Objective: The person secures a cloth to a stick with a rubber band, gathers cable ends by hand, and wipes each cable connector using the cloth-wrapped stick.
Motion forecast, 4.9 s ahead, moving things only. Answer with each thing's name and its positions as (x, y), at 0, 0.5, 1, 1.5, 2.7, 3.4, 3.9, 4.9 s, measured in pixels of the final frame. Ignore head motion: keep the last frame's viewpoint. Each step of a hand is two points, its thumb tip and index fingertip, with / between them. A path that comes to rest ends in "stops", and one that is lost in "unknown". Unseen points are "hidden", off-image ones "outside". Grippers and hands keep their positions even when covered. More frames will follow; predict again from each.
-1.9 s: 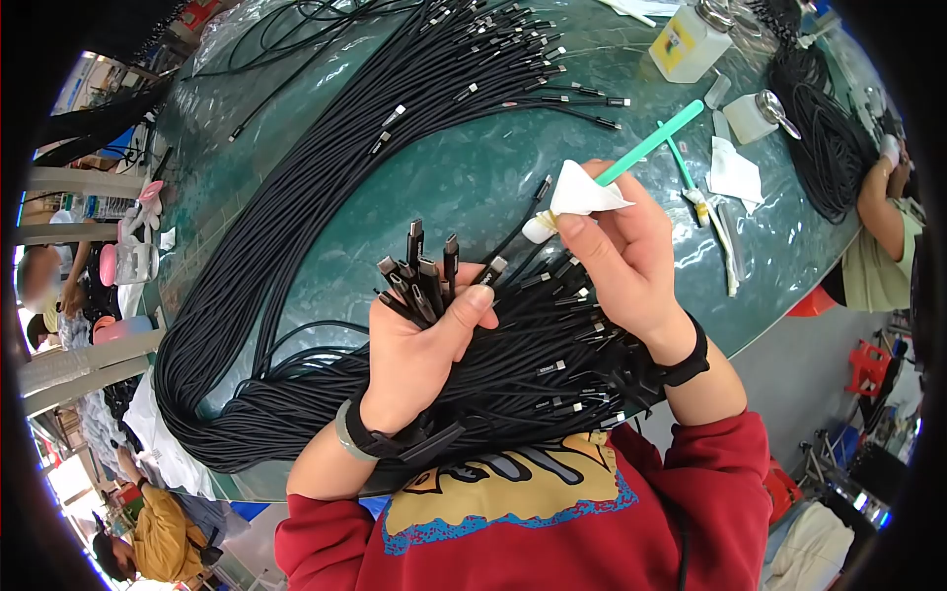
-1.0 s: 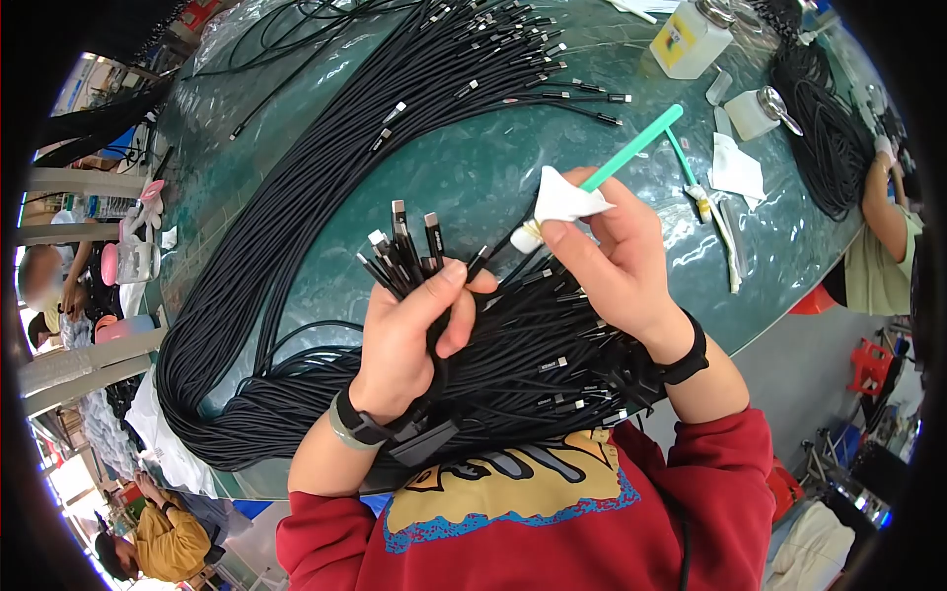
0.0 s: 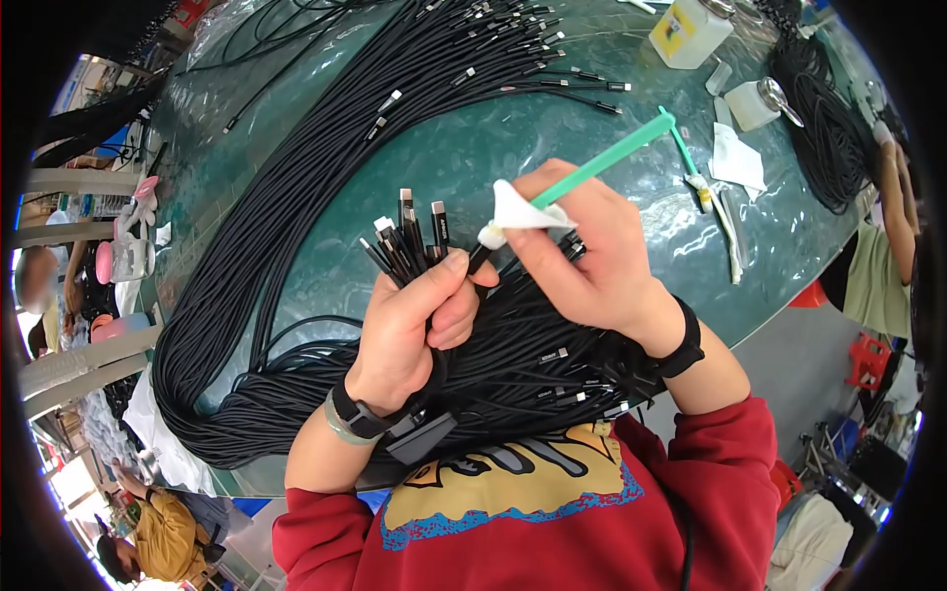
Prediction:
bunch of black cable ends: (414, 259) (407, 256) (414, 258) (438, 266) (474, 265) (426, 279) (421, 275) (428, 287)
green stick with white cloth: (570, 182) (586, 189) (599, 172) (628, 155) (654, 139) (621, 190) (612, 197) (631, 190)
left hand: (456, 255)/(489, 282) (445, 249)/(469, 287) (458, 257)/(487, 279) (494, 270)/(512, 269) (527, 283)/(530, 272) (488, 273)/(497, 258) (485, 276)/(493, 258) (510, 293)/(498, 273)
right hand: (523, 227)/(514, 206) (530, 231)/(524, 214) (534, 225)/(530, 209) (563, 193)/(565, 169) (622, 167)/(604, 144) (569, 227)/(566, 199) (566, 237)/(563, 218) (569, 235)/(563, 215)

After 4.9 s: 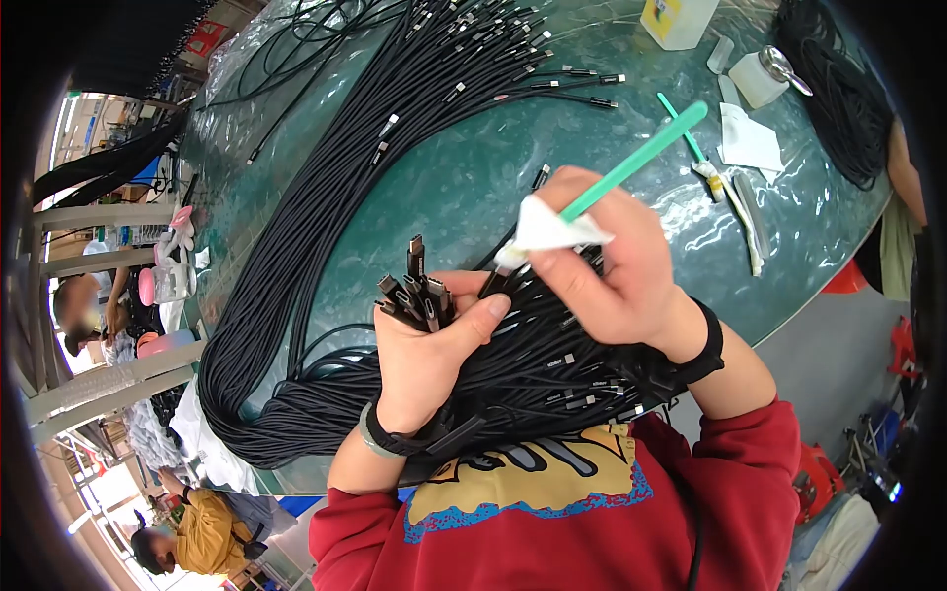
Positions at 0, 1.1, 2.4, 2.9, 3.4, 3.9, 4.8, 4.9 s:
bunch of black cable ends: (420, 301) (474, 323) (520, 290) (513, 291) (509, 291) (511, 306) (466, 303) (465, 304)
green stick with white cloth: (595, 194) (644, 122) (686, 221) (680, 218) (678, 215) (676, 224) (655, 237) (648, 240)
left hand: (497, 303)/(486, 284) (530, 323)/(521, 296) (550, 304)/(541, 290) (548, 309)/(545, 295) (544, 311)/(541, 299) (555, 321)/(553, 306) (523, 303)/(527, 285) (523, 303)/(527, 285)
right hand: (536, 246)/(524, 229) (603, 174)/(595, 151) (695, 226)/(676, 237) (687, 234)/(666, 238) (669, 241)/(651, 235) (658, 267)/(640, 246) (595, 272)/(596, 247) (591, 276)/(591, 255)

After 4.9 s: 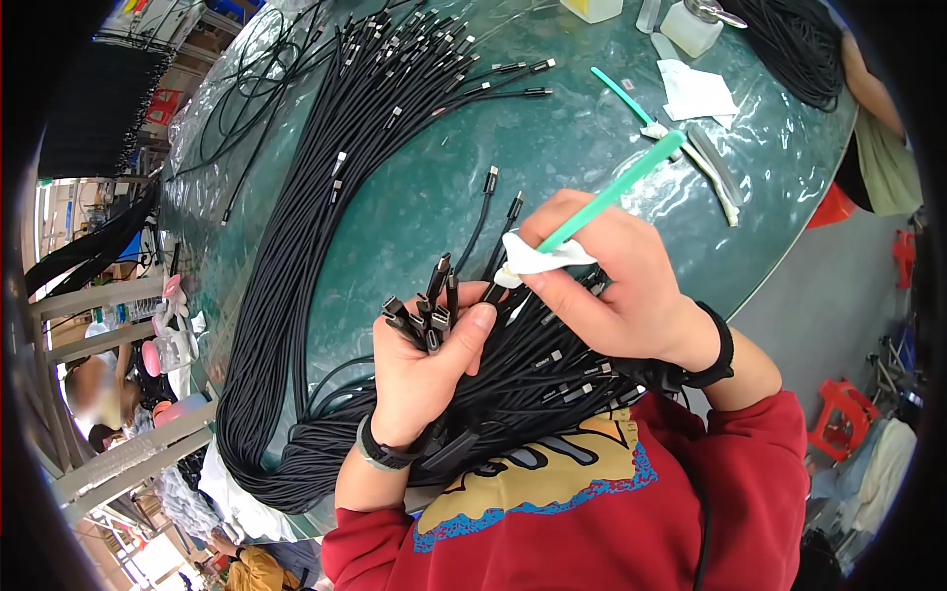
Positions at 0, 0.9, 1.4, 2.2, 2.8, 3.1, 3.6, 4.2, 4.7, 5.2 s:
bunch of black cable ends: (429, 319) (425, 315) (422, 324) (424, 316) (466, 342) (447, 312) (393, 306) (387, 308) (404, 298) (405, 289)
green stick with white cloth: (586, 216) (710, 128) (528, 270) (577, 199) (631, 193) (625, 181) (510, 168) (485, 176) (473, 232) (478, 204)
flat gray file: (719, 164) (712, 158) (521, 287) (559, 249) (604, 252) (650, 237) hidden hidden hidden hidden
left hand: (484, 307)/(487, 288) (478, 304)/(484, 288) (477, 314)/(483, 300) (485, 339)/(501, 337) (517, 341)/(506, 300) (501, 319)/(490, 267) (436, 311)/(472, 273) (426, 306)/(444, 272) (444, 312)/(445, 287) (444, 303)/(442, 281)
right hand: (537, 266)/(530, 245) (727, 159)/(735, 148) (533, 292)/(508, 239) (554, 237)/(538, 203) (598, 239)/(583, 201) (641, 197)/(638, 176) (487, 214)/(485, 240) (454, 216)/(458, 209) (436, 291)/(434, 271) (443, 265)/(444, 248)

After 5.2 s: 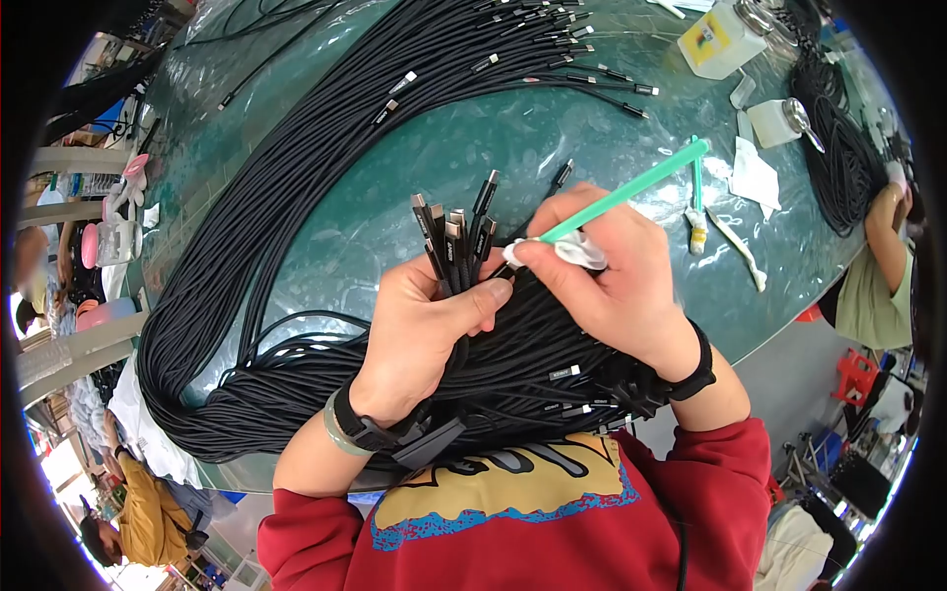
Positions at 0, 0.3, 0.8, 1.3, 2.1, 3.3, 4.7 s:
green stick with white cloth: (604, 204) (603, 213) (617, 196) (608, 207) (606, 204) (610, 229) (640, 205)
left hand: (502, 289)/(503, 263) (499, 281)/(499, 259) (499, 277)/(502, 259) (480, 267)/(513, 284) (482, 266)/(511, 290) (471, 263)/(499, 298) (509, 280)/(517, 274)
right hand: (531, 250)/(545, 233) (530, 257)/(538, 243) (542, 237)/(554, 221) (530, 249)/(543, 232) (536, 247)/(547, 237) (529, 264)/(539, 253) (557, 234)/(567, 222)

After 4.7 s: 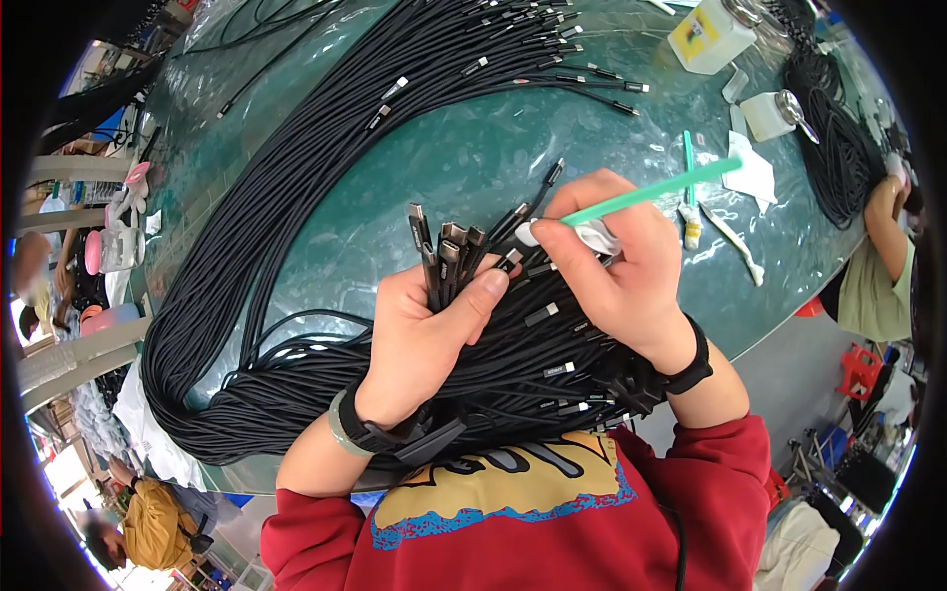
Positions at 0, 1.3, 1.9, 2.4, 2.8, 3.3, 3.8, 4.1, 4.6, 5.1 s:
green stick with white cloth: (624, 199) (617, 195) (727, 168) (709, 201) (632, 180) (557, 178) (539, 190) (554, 182) (538, 194) (552, 186)
green stick with stained cloth tip: (690, 192) (690, 192) (690, 192) (690, 192) (647, 166) (579, 172) (568, 178) (574, 173) (572, 178) (574, 181)
right hand: (543, 231)/(552, 219) (540, 237)/(552, 224) (690, 193)/(676, 186) (710, 242)/(716, 227) (605, 245)/(612, 228) (525, 247)/(537, 230) (524, 251)/(534, 236) (520, 250)/(529, 237) (522, 247)/(532, 234) (529, 244)/(534, 233)

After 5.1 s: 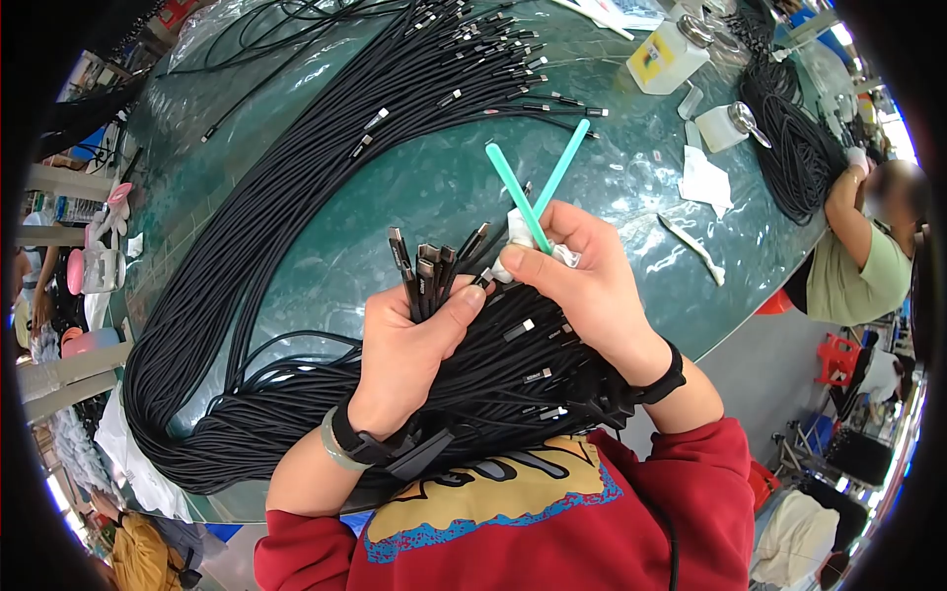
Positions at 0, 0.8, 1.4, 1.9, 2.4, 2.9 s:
green stick with white cloth: (524, 205) (512, 201) (588, 194) (619, 187) (576, 202) (560, 215)
green stick with stained cloth tip: (543, 199) (534, 199) (607, 185) (615, 175) (626, 163) (626, 163)
right hand: (505, 256)/(509, 248) (501, 258)/(502, 249) (569, 246)/(573, 232) (612, 189)/(571, 224) (505, 254)/(505, 243) (507, 258)/(508, 249)

